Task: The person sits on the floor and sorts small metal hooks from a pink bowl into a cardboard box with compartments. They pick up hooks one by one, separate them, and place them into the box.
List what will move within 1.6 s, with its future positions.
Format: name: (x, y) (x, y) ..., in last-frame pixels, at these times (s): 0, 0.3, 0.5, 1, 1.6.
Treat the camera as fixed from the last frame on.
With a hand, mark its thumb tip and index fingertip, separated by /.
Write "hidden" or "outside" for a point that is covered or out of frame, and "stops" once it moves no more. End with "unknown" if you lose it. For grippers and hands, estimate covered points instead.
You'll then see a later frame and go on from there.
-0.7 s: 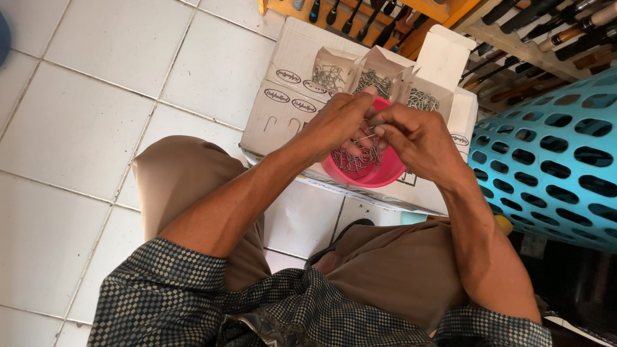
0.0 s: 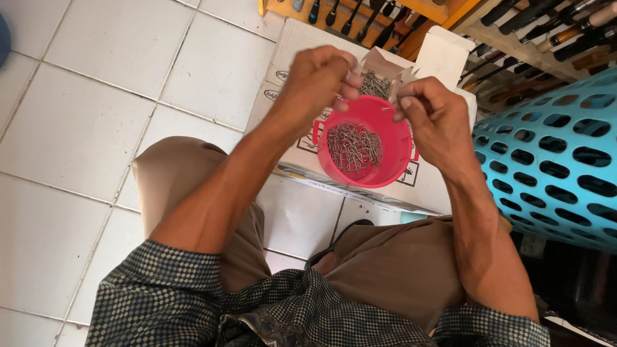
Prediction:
small metal hook: (389, 109) (374, 83) hidden hidden hidden
small metal hooks: (342, 89) (328, 67) (329, 69) (331, 71) (337, 77)
left hand: (347, 63)/(359, 69) (331, 41)/(346, 46) (332, 45)/(345, 49) (331, 44)/(346, 50) (335, 55)/(351, 61)
right hand: (407, 97)/(397, 99) (380, 84)/(378, 91) (368, 74)/(361, 80) (362, 69)/(354, 76) (365, 154)/(367, 161)

